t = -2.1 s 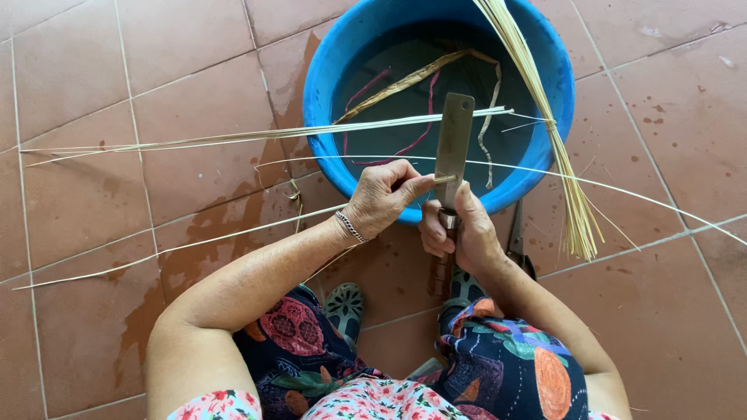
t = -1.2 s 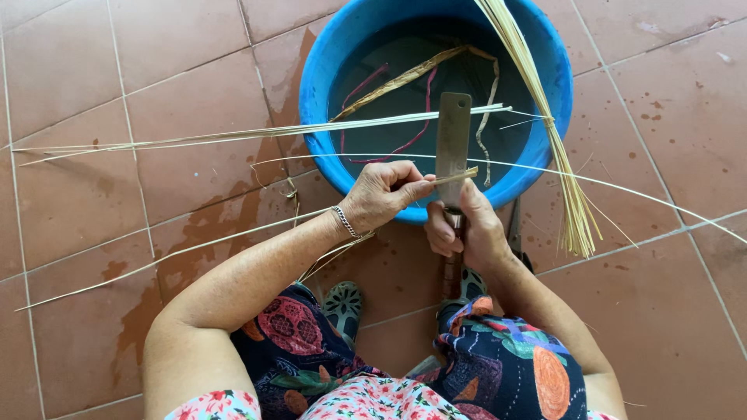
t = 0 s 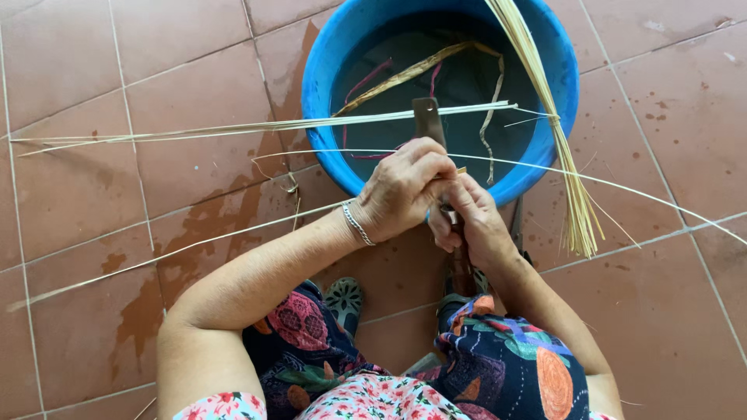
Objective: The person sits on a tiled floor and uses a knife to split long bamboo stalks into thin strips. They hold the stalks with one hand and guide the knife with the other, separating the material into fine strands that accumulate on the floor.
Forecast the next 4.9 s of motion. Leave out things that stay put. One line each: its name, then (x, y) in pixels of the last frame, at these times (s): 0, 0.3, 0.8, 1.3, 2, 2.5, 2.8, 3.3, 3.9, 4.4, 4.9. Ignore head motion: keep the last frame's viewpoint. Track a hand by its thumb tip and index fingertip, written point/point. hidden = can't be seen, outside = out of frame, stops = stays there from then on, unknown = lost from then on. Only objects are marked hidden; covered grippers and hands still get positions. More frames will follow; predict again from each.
wooden-handled knife: (448, 210) (458, 184) (521, 162) (523, 162) (442, 201) (439, 198) (465, 180) (525, 171) (434, 201) stops
long bamboo strip: (247, 230) (245, 240) (310, 217) (325, 202) (384, 187) (447, 162) (399, 183) (404, 159) (415, 182) (446, 153) (444, 159)
left hand: (450, 181)/(447, 171) (426, 170)/(423, 165) (320, 133)/(318, 128) (305, 98)/(307, 95) (396, 124)/(390, 98) (446, 157)/(440, 151) (380, 108)/(390, 115) (241, 56)/(265, 65) (414, 124)/(406, 81) (445, 155)/(440, 149) (436, 166)/(435, 158)
right hand: (458, 179)/(438, 188) (475, 163)/(444, 173) (547, 142)/(511, 146) (554, 153)/(507, 132) (445, 165)/(416, 166) (448, 169)/(429, 181) (485, 153)/(454, 160) (556, 147)/(515, 147) (437, 177)/(429, 191) (443, 170)/(426, 182) (437, 174)/(429, 188)

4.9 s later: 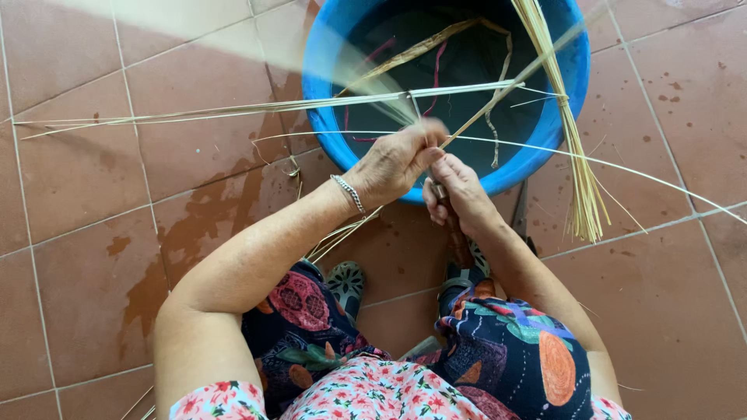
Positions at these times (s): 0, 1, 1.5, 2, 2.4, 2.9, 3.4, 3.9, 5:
wooden-handled knife: (439, 187) (522, 140) (446, 176) (466, 172) (472, 183) (480, 199) (491, 219) (529, 148) (543, 118)
long bamboo strip: (446, 142) (414, 164) (419, 161) (432, 155) (409, 283) (345, 328) (419, 225) (389, 160) (400, 116)
left hand: (437, 150)/(437, 141) (261, 77)/(285, 98) (398, 120)/(380, 48) (405, 165)/(409, 160) (367, 244)/(377, 222) (319, 314)/(327, 278) (381, 235)/(374, 217) (350, 154)/(343, 147) (353, 134)/(343, 132)
right hand: (439, 158)/(431, 173) (548, 118)/(502, 118) (452, 152)/(436, 165) (494, 161)/(443, 152) (458, 302)/(413, 281) (461, 374)/(420, 355) (526, 222)/(458, 213) (565, 122)/(513, 109) (571, 91)/(538, 86)

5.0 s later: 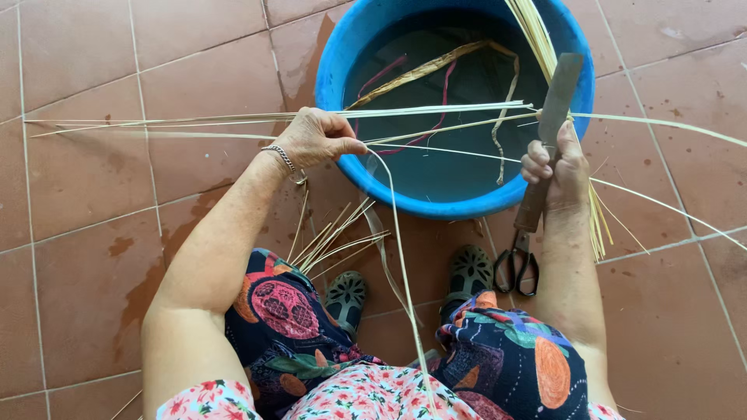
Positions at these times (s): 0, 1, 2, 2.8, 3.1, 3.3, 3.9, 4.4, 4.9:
wooden-handled knife: (546, 145) (445, 179) (449, 178) (457, 179) (436, 191) (431, 199) (415, 210) (415, 231) (410, 240)
long bamboo strip: (409, 136) (454, 165) (459, 162) (541, 161) (567, 157) (568, 159) (566, 149) (557, 137) (342, 293)
left hand: (363, 151)/(354, 148) (429, 168)/(404, 175) (401, 174)/(401, 172) (407, 164)/(408, 148) (413, 168)/(399, 155) (422, 165)/(415, 130) (473, 139)/(473, 145) (460, 112)/(458, 119) unknown
right hand: (574, 120)/(542, 115) (457, 160)/(444, 194) (458, 160)/(436, 166) (470, 152)/(434, 156) (448, 165)/(425, 179) (436, 172)/(423, 187) (417, 179)/(396, 187) (398, 205)/(390, 215) (404, 233)/(390, 220)

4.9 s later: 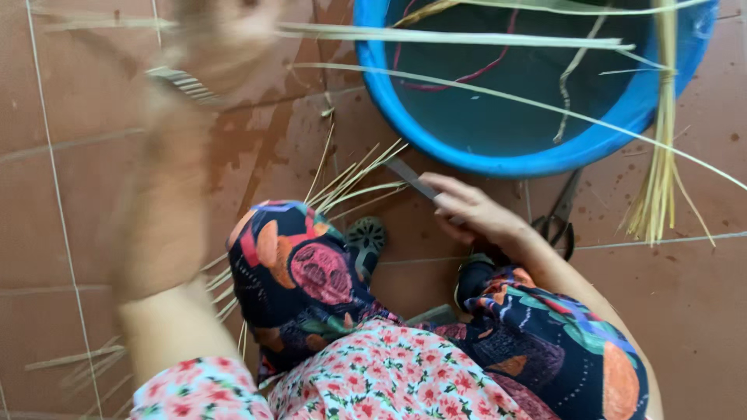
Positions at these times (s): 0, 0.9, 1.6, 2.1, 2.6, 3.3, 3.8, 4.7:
wooden-handled knife: (444, 203) (505, 165) (496, 169) (503, 162) (524, 172) (644, 180) (615, 177) (514, 180)
long bamboo strip: (364, 251) (172, 345) (120, 310) hidden hidden hidden hidden hidden
thin curved bamboo strand: (549, 107) (549, 107) (549, 107) (549, 107) (549, 107) (444, 125) (373, 162) (220, 206)
right hand: (439, 195)/(423, 178) (524, 139)/(488, 139) (518, 143)/(485, 141) (523, 137)/(490, 136) (544, 150)/(511, 135) (677, 166)/(634, 141) (643, 155)/(606, 148) (519, 164)/(494, 152)

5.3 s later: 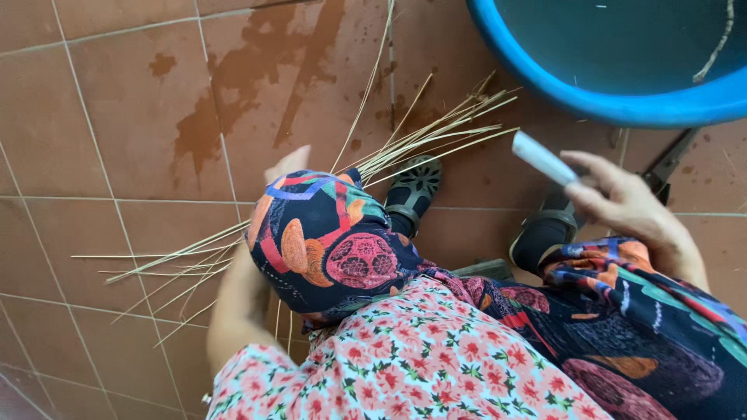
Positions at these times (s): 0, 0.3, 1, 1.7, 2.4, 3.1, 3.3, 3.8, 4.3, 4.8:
wooden-handled knife: (580, 184) (564, 182) outside stops
loose bunch of bamboo strips: (356, 175) (366, 166) (313, 148) (344, 91) (402, 83) (400, 95) (401, 92) (399, 86) (392, 86) (398, 113)
left hand: (261, 188)/(259, 179) (290, 184)/(289, 175) (289, 185)/(296, 177) (380, 99)/(377, 105) (482, 88)/(494, 89) (467, 103)/(475, 107) (468, 102)/(473, 107) (459, 95)/(468, 99) (459, 85)/(458, 101) (472, 127)/(472, 133)
right hand: (572, 191)/(570, 156) (555, 196)/(567, 155) (543, 190)/(554, 151) (551, 127)/(550, 42) outside outside outside outside outside outside

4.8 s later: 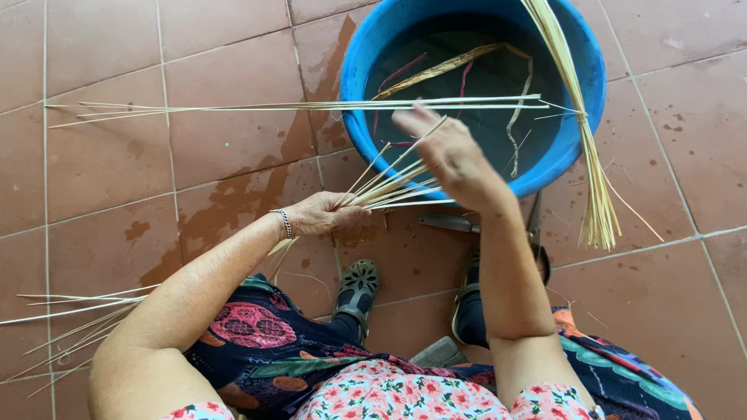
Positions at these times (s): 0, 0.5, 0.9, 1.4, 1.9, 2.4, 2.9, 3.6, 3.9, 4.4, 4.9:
loose bunch of bamboo strips: (321, 217) (320, 215) (319, 204) (320, 201) (320, 203) (323, 204) (282, 216) (292, 200) (276, 190) (285, 165) (310, 153)
left hand: (360, 213)/(367, 218) (359, 208)/(360, 221) (357, 191)/(360, 207) (357, 183)/(361, 200) (359, 190)/(361, 206) (362, 192)/(364, 206) (359, 188)/(352, 168) (298, 218)/(301, 213) (272, 202)/(281, 183) (322, 157)/(327, 155) (363, 153)/(363, 154)
right hand: (439, 135)/(419, 104) (427, 139)/(404, 110) (444, 139)/(437, 99) (391, 161)/(404, 153) (455, 127)/(458, 116) (471, 134)/(449, 87) (387, 171)/(387, 148) (513, 138)/(501, 142) (510, 137)/(504, 144) (515, 136)/(505, 143) (501, 148)/(493, 152)

